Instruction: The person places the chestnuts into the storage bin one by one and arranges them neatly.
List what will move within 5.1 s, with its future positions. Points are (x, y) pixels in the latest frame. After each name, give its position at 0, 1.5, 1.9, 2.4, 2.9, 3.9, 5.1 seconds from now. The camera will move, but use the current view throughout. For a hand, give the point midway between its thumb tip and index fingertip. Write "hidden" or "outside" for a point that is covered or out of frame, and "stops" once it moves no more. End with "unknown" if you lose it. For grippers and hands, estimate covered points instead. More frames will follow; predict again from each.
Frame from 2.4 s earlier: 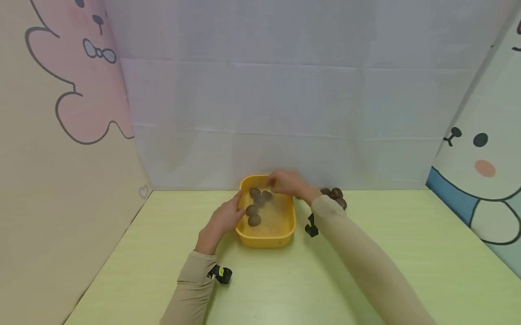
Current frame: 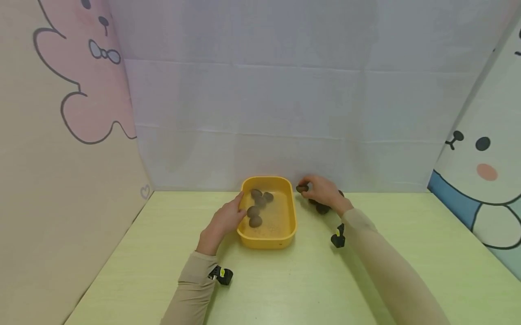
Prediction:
brown chestnut: (302, 189) (282, 178) (272, 187) (270, 195) (269, 202) (273, 207) (273, 207)
right hand: (299, 191) (279, 181) (269, 190) (266, 202) (264, 202) (290, 190) (314, 203)

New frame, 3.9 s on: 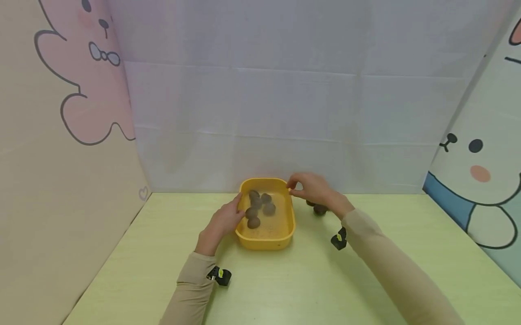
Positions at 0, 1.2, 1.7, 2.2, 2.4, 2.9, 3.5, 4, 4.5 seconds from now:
brown chestnut: (320, 209) (320, 209) (320, 209) (321, 208) (321, 205) (319, 199) (302, 192) (288, 190) (275, 196)
right hand: (288, 191) (311, 204) (316, 210) (315, 211) (314, 208) (310, 203) (298, 196) (284, 193) (271, 199)

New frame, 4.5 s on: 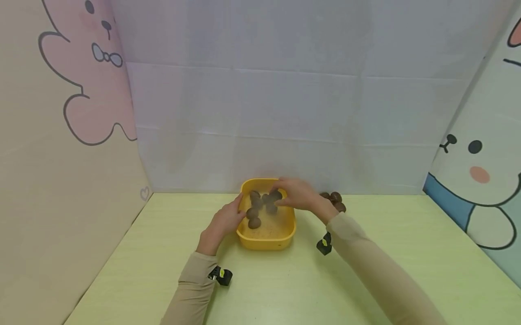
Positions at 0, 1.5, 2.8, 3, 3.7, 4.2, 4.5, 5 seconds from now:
brown chestnut: (275, 196) (268, 215) stops
brown chestnut: (311, 201) (311, 201) (311, 201) (312, 200) (312, 200) (312, 199) (308, 195) (300, 193)
right hand: (271, 199) (279, 197) (307, 196) (308, 197) (309, 199) (308, 200) (306, 196) (297, 195)

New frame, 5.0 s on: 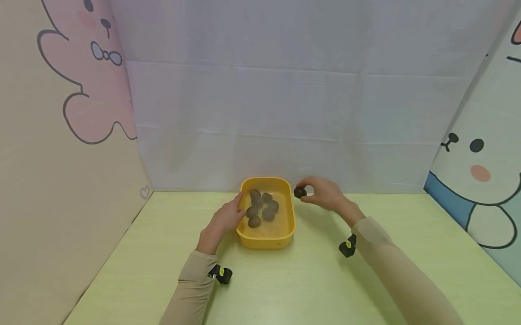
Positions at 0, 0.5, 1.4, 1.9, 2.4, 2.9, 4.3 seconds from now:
brown chestnut: (300, 192) (285, 196) (265, 218) (265, 221) stops
right hand: (298, 194) (284, 198) (263, 224) (263, 226) (270, 213) (288, 204) (335, 197)

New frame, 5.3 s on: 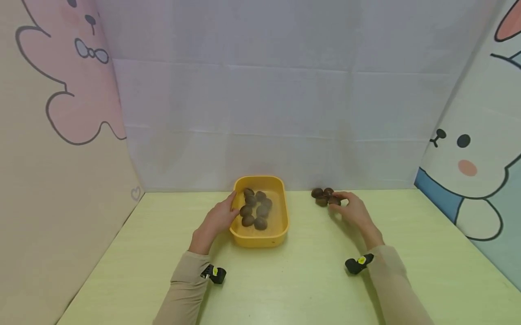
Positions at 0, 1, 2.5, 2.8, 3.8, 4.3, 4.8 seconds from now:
brown chestnut: (335, 201) (325, 191) (277, 186) (274, 187) (268, 192) stops
right hand: (330, 200) (315, 193) (273, 187) (271, 189) (280, 181) (298, 183) (310, 190)

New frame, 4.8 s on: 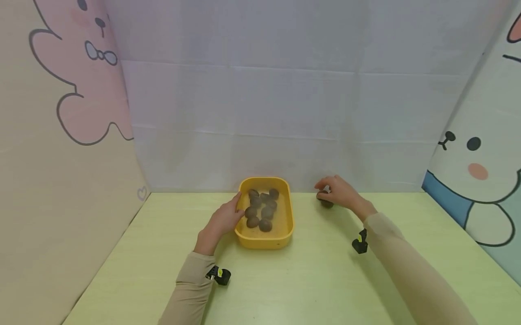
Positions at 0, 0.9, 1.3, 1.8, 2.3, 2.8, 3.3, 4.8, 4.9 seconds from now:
brown chestnut: (327, 203) (328, 202) (327, 195) (315, 189) (302, 185) (285, 188) (279, 194) (278, 203) (278, 203)
right hand: (316, 192) (326, 204) (321, 198) (314, 190) (300, 187) (284, 189) (278, 195) (299, 187) (303, 186)

